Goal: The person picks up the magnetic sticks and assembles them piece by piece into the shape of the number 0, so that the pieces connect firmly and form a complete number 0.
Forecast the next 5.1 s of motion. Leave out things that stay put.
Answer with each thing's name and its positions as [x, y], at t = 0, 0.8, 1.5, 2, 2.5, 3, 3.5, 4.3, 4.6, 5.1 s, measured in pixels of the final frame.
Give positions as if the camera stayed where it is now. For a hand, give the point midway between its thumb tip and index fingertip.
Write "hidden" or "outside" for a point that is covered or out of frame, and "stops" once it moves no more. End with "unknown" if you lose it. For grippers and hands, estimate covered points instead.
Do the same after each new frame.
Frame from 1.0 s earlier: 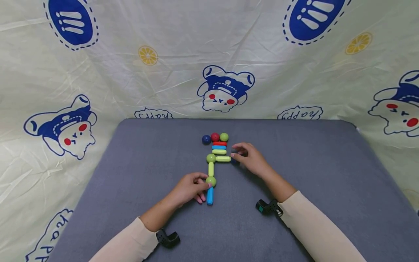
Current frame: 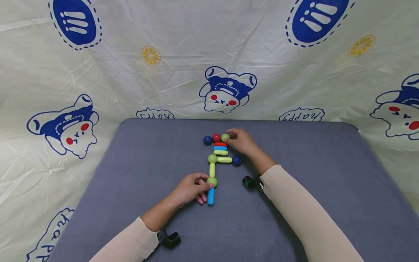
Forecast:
green magnetic ball: [226, 138] [230, 137] [225, 168] [220, 196] [213, 214] stops
left hand: [219, 182] [219, 181] [219, 182] [219, 182] [219, 182] [219, 182] [219, 181] [219, 181] [219, 181] [221, 199]
right hand: [232, 136] [237, 137] [231, 166] [225, 195] [219, 212] [217, 210] [218, 209] [235, 169] [239, 160] [241, 159]

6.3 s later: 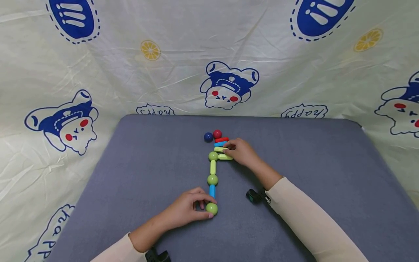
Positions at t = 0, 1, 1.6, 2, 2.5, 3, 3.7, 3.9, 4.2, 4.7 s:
green magnetic ball: [212, 209] [213, 205] [212, 201] stops
light green magnetic stick: [221, 149] [231, 150] [235, 175] [231, 192] [226, 202] stops
right hand: [231, 149] [240, 150] [245, 174] [241, 191] [236, 201] [235, 202] [236, 197] [237, 188] [238, 170] [235, 147]

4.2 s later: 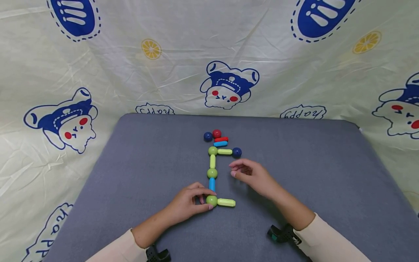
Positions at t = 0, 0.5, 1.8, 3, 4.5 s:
red magnetic ball: [217, 134] [217, 134] [217, 133] [225, 133] [244, 200]
right hand: [237, 169] [235, 146] [225, 132] [232, 133] [250, 199]

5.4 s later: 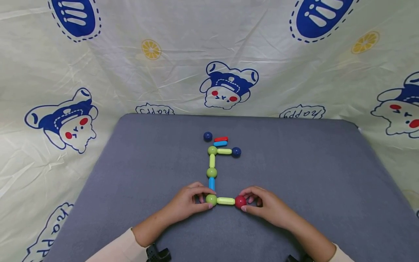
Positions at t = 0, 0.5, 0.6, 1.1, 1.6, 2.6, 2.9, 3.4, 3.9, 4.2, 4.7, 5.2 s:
light blue magnetic stick: [221, 143] [221, 143] [221, 143] [221, 143] [221, 143] [222, 143] [223, 141] [223, 134] [227, 151] [235, 164] [239, 179] [240, 185]
left hand: [221, 199] [222, 198] [222, 197] [216, 169] [223, 145] [230, 143] [231, 141] [230, 136] [236, 147] [242, 159] [248, 174] [249, 181]

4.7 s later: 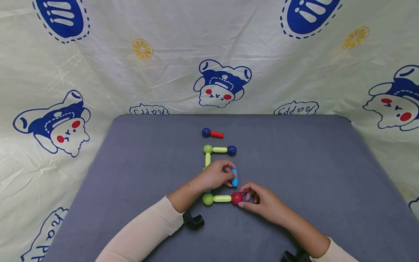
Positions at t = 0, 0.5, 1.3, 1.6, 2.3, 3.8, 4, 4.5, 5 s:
dark blue magnetic ball: [206, 132] [206, 132] [206, 132] [206, 132] [206, 132] [204, 132] [201, 130] [205, 132] [219, 149]
left hand: [243, 172] [245, 178] [231, 164] [223, 161] [211, 135] [218, 134] [217, 128] [218, 132] [230, 149]

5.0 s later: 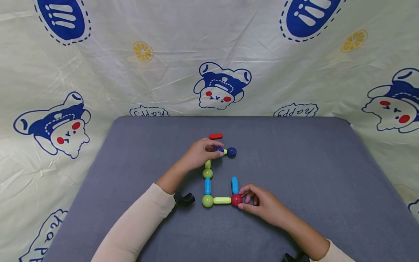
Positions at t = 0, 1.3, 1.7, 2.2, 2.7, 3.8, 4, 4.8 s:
dark blue magnetic ball: [219, 151] [234, 171] stops
left hand: [230, 150] [244, 170] [244, 170] [234, 157] [221, 162] [217, 170] stops
right hand: [245, 198] [245, 198] [245, 198] [244, 198] [244, 198] [245, 198] [245, 194] [242, 159]

